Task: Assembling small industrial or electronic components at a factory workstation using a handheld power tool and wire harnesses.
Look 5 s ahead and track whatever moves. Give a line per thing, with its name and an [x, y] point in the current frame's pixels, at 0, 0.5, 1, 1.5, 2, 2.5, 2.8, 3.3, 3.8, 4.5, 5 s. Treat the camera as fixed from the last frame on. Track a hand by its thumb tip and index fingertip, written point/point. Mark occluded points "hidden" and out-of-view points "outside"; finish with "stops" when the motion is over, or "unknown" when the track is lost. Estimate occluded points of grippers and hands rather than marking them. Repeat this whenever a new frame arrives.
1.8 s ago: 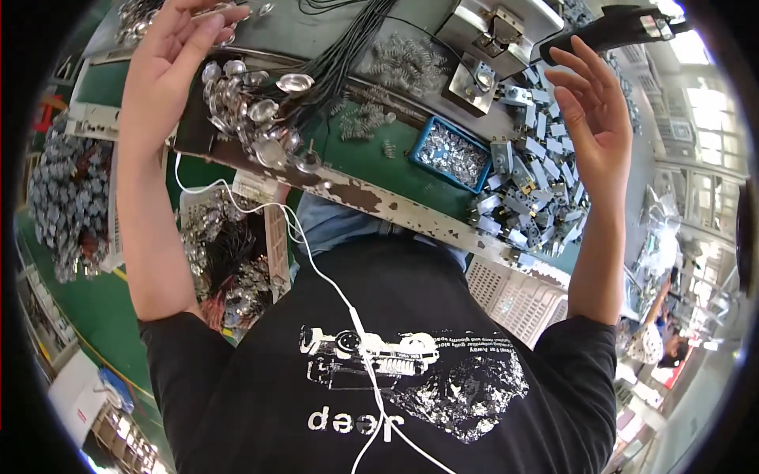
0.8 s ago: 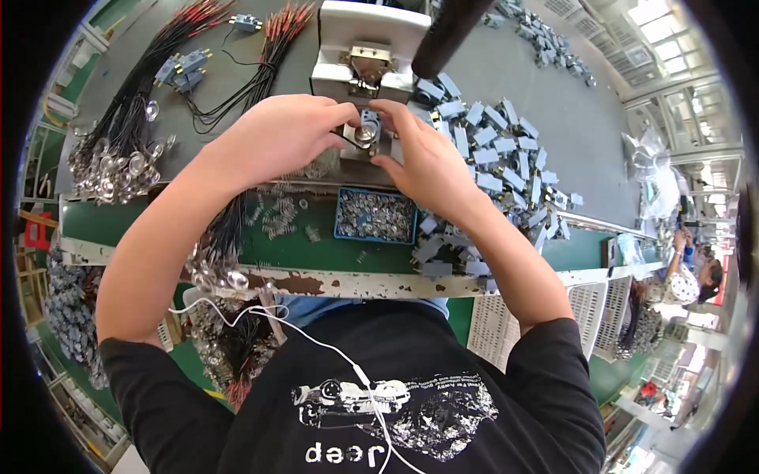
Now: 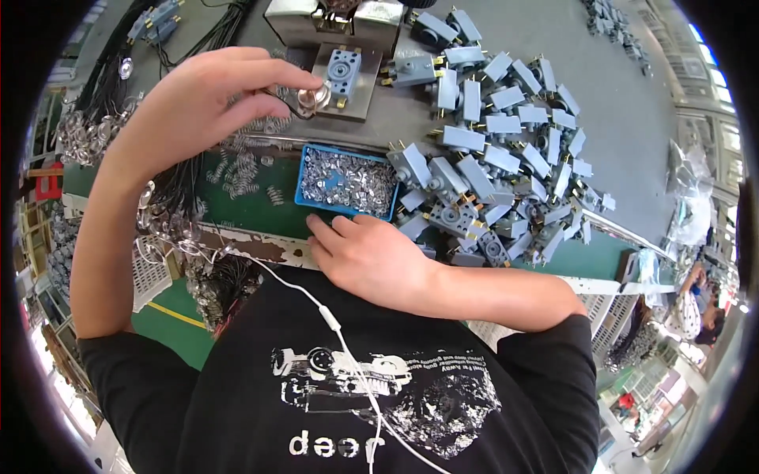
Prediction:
metal disc with black lead: [313, 96] [308, 129] [325, 144] [349, 145] [338, 156] [361, 122] [349, 120] [324, 124] [305, 162] [305, 170] [311, 173]
left hand: [273, 111]/[307, 84] [269, 146]/[299, 122] [285, 160]/[316, 133] [316, 164]/[347, 138] [305, 169]/[334, 146] [205, 104]/[193, 71] [210, 157]/[187, 131] [227, 116]/[218, 65] [237, 123]/[257, 111] [239, 130]/[260, 114] [252, 143]/[266, 129]
right hand: [343, 261]/[330, 242] [350, 256]/[353, 242] [390, 149]/[372, 125] [367, 77]/[366, 64] [365, 78]/[366, 67] [339, 140]/[328, 91] [329, 141]/[319, 91] [304, 159]/[296, 101] [367, 261]/[345, 233] [382, 266]/[367, 243] [383, 268]/[349, 242]

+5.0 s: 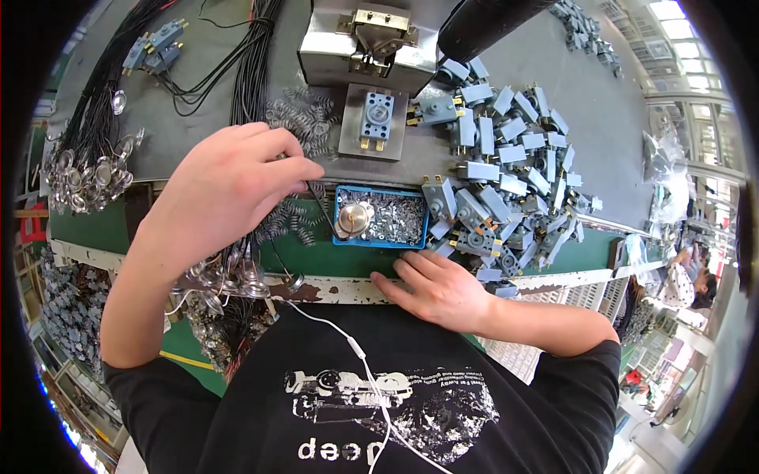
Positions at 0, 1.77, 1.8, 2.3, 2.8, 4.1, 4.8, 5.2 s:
black electric screwdriver: [486, 21] [486, 21] [486, 21] [486, 21] [486, 21] outside outside outside
metal disc with black lead: [355, 217] [339, 225] [335, 223] [344, 181] [424, 91] [376, 81] [371, 84] [378, 96]
left hand: [287, 189]/[303, 175] [288, 207]/[302, 189] [287, 211]/[302, 193] [319, 221]/[357, 182] [362, 136]/[370, 113] [371, 145]/[356, 124] [371, 146]/[357, 125] [362, 150]/[364, 123]
right hand: [410, 293]/[378, 274] [386, 202]/[378, 188] [371, 180]/[362, 161] [492, 90]/[483, 39] [592, 55]/[613, 26] unknown

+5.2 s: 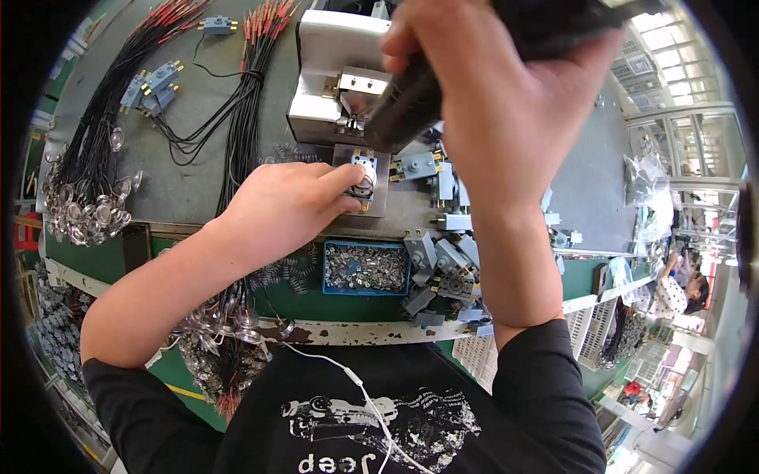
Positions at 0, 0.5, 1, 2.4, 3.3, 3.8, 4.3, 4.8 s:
black electric screwdriver: [498, 41] [478, 45] [434, 48] [465, 7] [534, 87] [569, 136] [554, 128] [526, 108]
metal disc with black lead: [363, 182] [372, 180] [359, 179] [359, 177] [375, 193] [370, 201] [359, 191] [343, 195]
left hand: [351, 205]/[352, 179] [352, 200]/[351, 179] [354, 198]/[350, 176] [358, 285]/[361, 279] [350, 199]/[351, 196] [355, 199]/[355, 179] [358, 199]/[360, 164] [357, 198]/[363, 164]
right hand: outside [372, 3]/outside [323, 39]/outside unknown

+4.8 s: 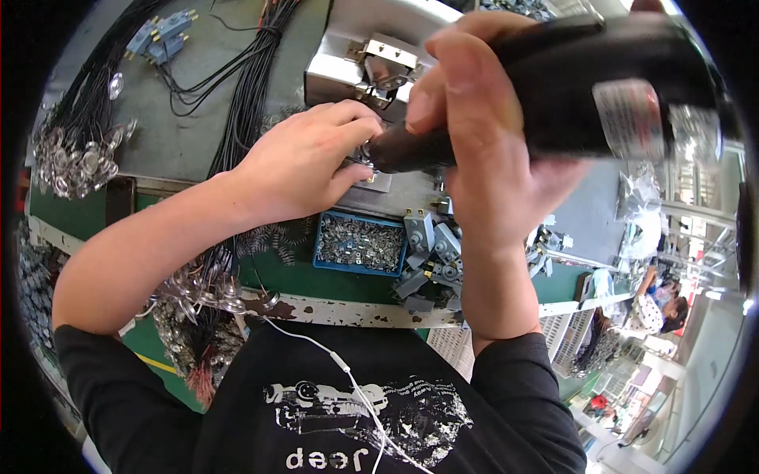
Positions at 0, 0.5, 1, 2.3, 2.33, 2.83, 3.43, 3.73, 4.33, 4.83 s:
black electric screwdriver: [557, 101] [552, 119] [563, 66] [553, 53] stops
metal disc with black lead: [365, 154] [353, 161] [390, 180] [164, 297] [198, 316] [333, 298] [348, 179] [411, 143] [438, 182] [411, 209]
blue-grey switch housing: [369, 153] [363, 159] [356, 164] [178, 22] stops
left hand: [361, 170]/[372, 135] [369, 173]/[387, 138] [334, 172]/[365, 136] [216, 181]/[225, 170] [224, 182]/[236, 169] [272, 223]/[286, 211] [349, 174]/[344, 165] [391, 174]/[381, 160] [344, 173]/[359, 163] [330, 208]/[345, 215]
right hand: [448, 54]/[457, 23] [435, 76]/[467, 15] [573, 59]/[630, 51] [381, 161]/[373, 142] [382, 161]/[374, 138] [373, 174]/[375, 140] [410, 197]/[394, 166] [455, 142]/[451, 118] [391, 201]/[383, 153] [370, 202]/[354, 176]

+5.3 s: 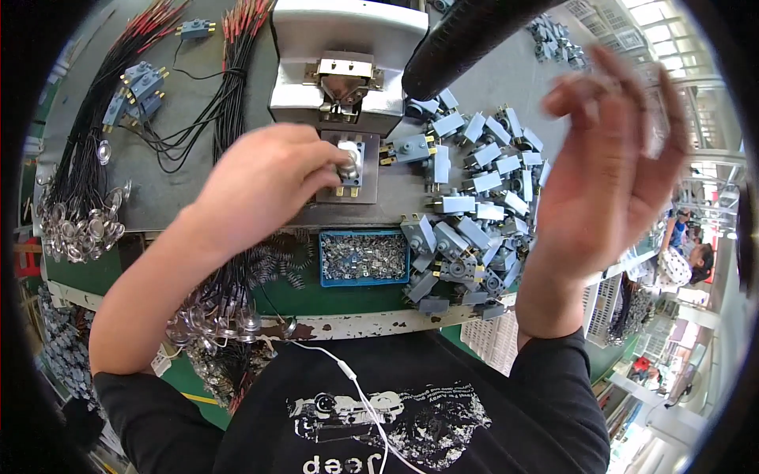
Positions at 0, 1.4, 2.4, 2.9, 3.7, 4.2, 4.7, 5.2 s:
black electric screwdriver: [463, 41] [504, 19] [465, 19] [450, 31] [476, 3] outside outside [351, 40]
left hand: [332, 181]/[337, 161] [338, 184]/[336, 169] [338, 183]/[336, 166] [340, 185]/[337, 168] [357, 277]/[354, 273] [360, 278]/[360, 272] [371, 277]/[373, 269] [341, 211]/[350, 204]
right hand: [596, 90]/[608, 35] outside [333, 16]/outside [309, 31]/outside unknown

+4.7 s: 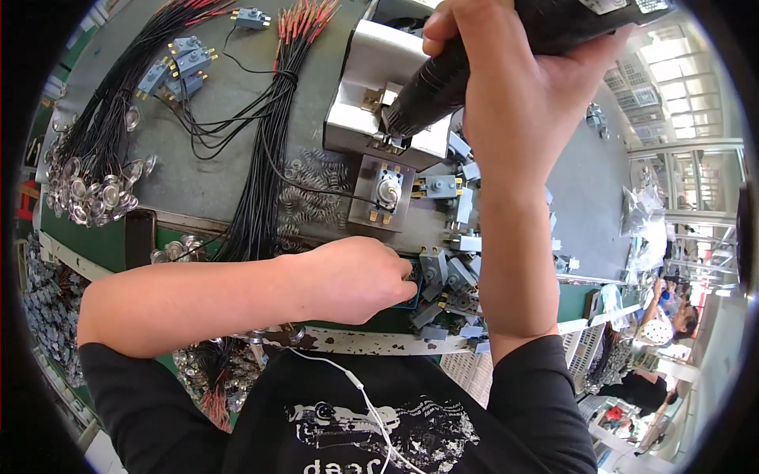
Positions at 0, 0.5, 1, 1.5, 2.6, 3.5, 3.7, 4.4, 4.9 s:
black electric screwdriver: [516, 36] [434, 86] [552, 157] [570, 151] [542, 147] [566, 118] [588, 110] stops
metal disc with black lead: [389, 190] [390, 193] [390, 196] [385, 202] [380, 202] [373, 212] hidden hidden hidden
blue-grey switch housing: [388, 190] [388, 190] [388, 190] [388, 190] hidden [372, 205] [332, 166] [196, 41] [196, 41]
blue-grey switch housing: [441, 186] [441, 186] [441, 186] [441, 186] [441, 186] [441, 186] [441, 186] [447, 163] [441, 176]
left hand: [382, 299]/[385, 292] [373, 234]/[382, 229] [375, 209]/[366, 195] [379, 209]/[374, 183] [379, 211]/[392, 175] [348, 232]/[383, 204] [247, 53]/[253, 19] [285, 164]/[289, 143] [274, 191]/[277, 167]
right hand: outside outside [495, 107]/[558, 47] [451, 108]/[498, 47] [413, 135]/[420, 111] [556, 89]/[635, 82] [484, 189]/[514, 170] [458, 193]/[460, 153] [442, 204]/[443, 178]

